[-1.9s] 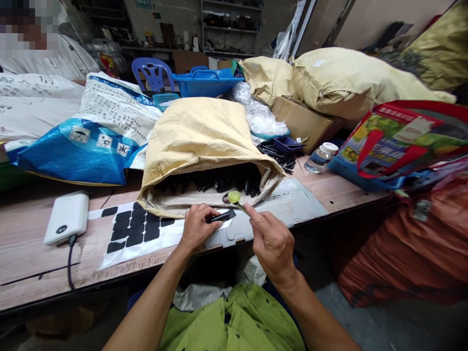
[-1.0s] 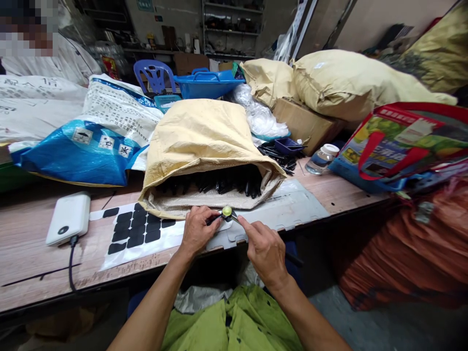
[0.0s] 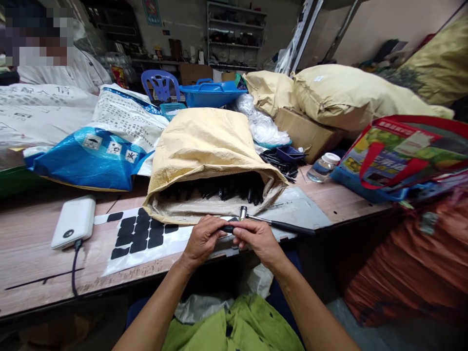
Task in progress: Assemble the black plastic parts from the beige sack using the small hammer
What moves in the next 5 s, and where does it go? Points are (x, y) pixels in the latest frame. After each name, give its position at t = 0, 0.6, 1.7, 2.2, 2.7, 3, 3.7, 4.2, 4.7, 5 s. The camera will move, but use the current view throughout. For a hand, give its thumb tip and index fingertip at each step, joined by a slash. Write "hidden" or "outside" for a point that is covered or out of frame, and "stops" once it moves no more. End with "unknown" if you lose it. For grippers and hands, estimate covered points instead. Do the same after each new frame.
black plastic part: (227, 228) (227, 229) (229, 234) (223, 231) (221, 231) (220, 230) (217, 230) (218, 273) hidden hidden
left hand: (224, 229)/(230, 225) (224, 231)/(230, 227) (227, 236)/(231, 232) (222, 225)/(229, 226) (225, 219)/(224, 237) (225, 216)/(223, 235) (219, 230)/(219, 230) (219, 277)/(223, 271) (232, 249)/(233, 255) (243, 196)/(251, 194)
right hand: (232, 230)/(226, 223) (228, 237)/(228, 230) (228, 241)/(230, 236) (225, 236)/(227, 237) (222, 251)/(212, 239) (220, 247)/(213, 239) (223, 235)/(219, 228) (238, 238)/(232, 214) (238, 237)/(232, 227) (263, 223)/(260, 216)

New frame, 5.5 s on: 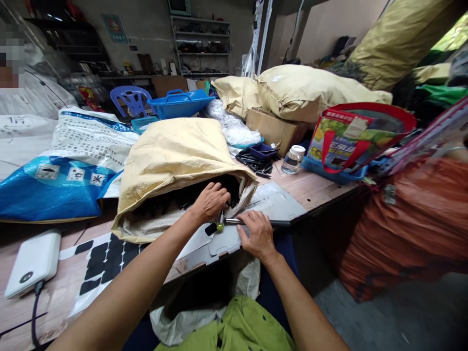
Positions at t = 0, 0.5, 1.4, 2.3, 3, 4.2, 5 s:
small hammer with yellow tip: (250, 222) (241, 222) (221, 238) (223, 232) (225, 230) (249, 223) (251, 223)
left hand: (226, 203)/(226, 202) (204, 237)/(204, 231) (201, 236)/(202, 231) (199, 235)/(200, 230) (198, 233)/(201, 229) (197, 227)/(203, 229) (195, 230)/(202, 236)
right hand: (238, 227)/(237, 219) (237, 221)/(236, 221) (221, 240)/(208, 226) (221, 232)/(212, 218) (223, 232)/(213, 219) (240, 218)/(233, 210) (202, 231)/(200, 231)

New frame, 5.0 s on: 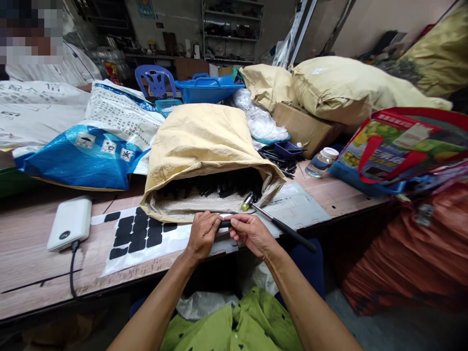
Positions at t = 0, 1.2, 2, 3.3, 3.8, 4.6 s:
small hammer with yellow tip: (275, 221) (275, 221) (275, 221) (275, 221) (274, 221) (247, 232)
left hand: (221, 219)/(225, 226) (223, 223)/(222, 235) (225, 220)/(225, 228) (204, 186)/(200, 185) (219, 224)/(221, 219) (220, 227)/(221, 220)
right hand: (231, 221)/(225, 221) (224, 237)/(229, 232) (234, 227)/(233, 228) (246, 217)/(243, 223) (264, 218)/(263, 215) (248, 235)/(236, 219)

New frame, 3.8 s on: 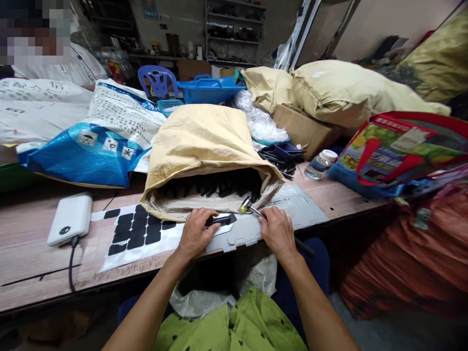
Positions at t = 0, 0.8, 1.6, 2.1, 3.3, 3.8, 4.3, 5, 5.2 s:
small hammer with yellow tip: (272, 221) (245, 231) (268, 221) stops
black plastic part: (219, 221) (215, 222) (215, 221) (221, 221) (219, 226) (228, 268) hidden hidden hidden
left hand: (218, 223)/(219, 218) (218, 226)/(220, 219) (216, 223)/(219, 219) (216, 220)/(220, 223) (221, 231)/(218, 225) (225, 271)/(229, 266) (216, 286)/(224, 277) (220, 230)/(221, 210) (218, 224)/(219, 218)
right hand: (263, 218)/(261, 215) (245, 234)/(234, 217) (260, 216)/(252, 206) (227, 227)/(223, 214) (226, 233)/(223, 222) (236, 220)/(232, 214) (257, 201)/(257, 201) (232, 228)/(230, 230) (243, 218)/(242, 210)

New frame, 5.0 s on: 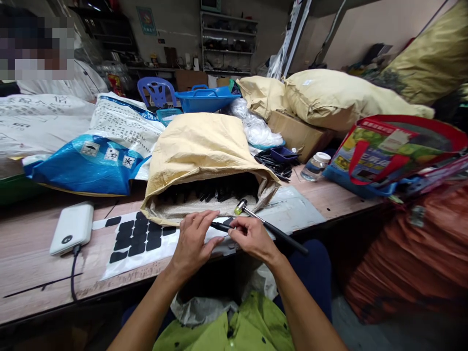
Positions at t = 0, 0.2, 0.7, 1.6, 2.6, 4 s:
small hammer with yellow tip: (267, 225) (267, 225) (256, 226) (235, 239) (267, 223) (267, 223)
left hand: (219, 234)/(220, 214) (217, 228)/(218, 222) (219, 230)/(217, 223) (217, 229)/(218, 224) (215, 225)/(219, 223) (216, 229)/(215, 223)
right hand: (230, 231)/(229, 233) (241, 221)/(240, 213) (249, 223)/(250, 220) (236, 239)/(224, 224) (222, 227)/(220, 220) (221, 228)/(220, 220)

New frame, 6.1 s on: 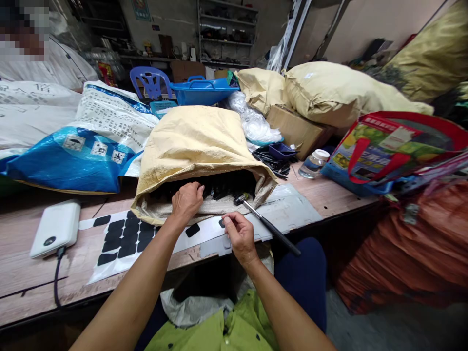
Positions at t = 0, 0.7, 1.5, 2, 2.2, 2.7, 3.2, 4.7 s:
small hammer with yellow tip: (264, 221) (264, 221) (247, 230) (238, 234) (232, 236) (261, 220) (261, 221) (262, 225)
black plastic part: hidden (214, 221) (211, 223) (210, 223) (208, 223) (213, 220) (214, 221) (229, 264)
left hand: (202, 187)/(202, 189) (211, 222)/(212, 219) (214, 226)/(215, 221) (214, 225)/(215, 220) (213, 226)/(214, 222) (211, 221)/(215, 221) (210, 218)/(213, 224) (226, 266)/(231, 264)
right hand: (225, 218)/(222, 219) (234, 213)/(229, 213) (244, 226)/(238, 218) (240, 235)/(230, 221) (235, 238)/(223, 224) (256, 216)/(248, 207) (251, 215)/(246, 207) (234, 210)/(231, 219)

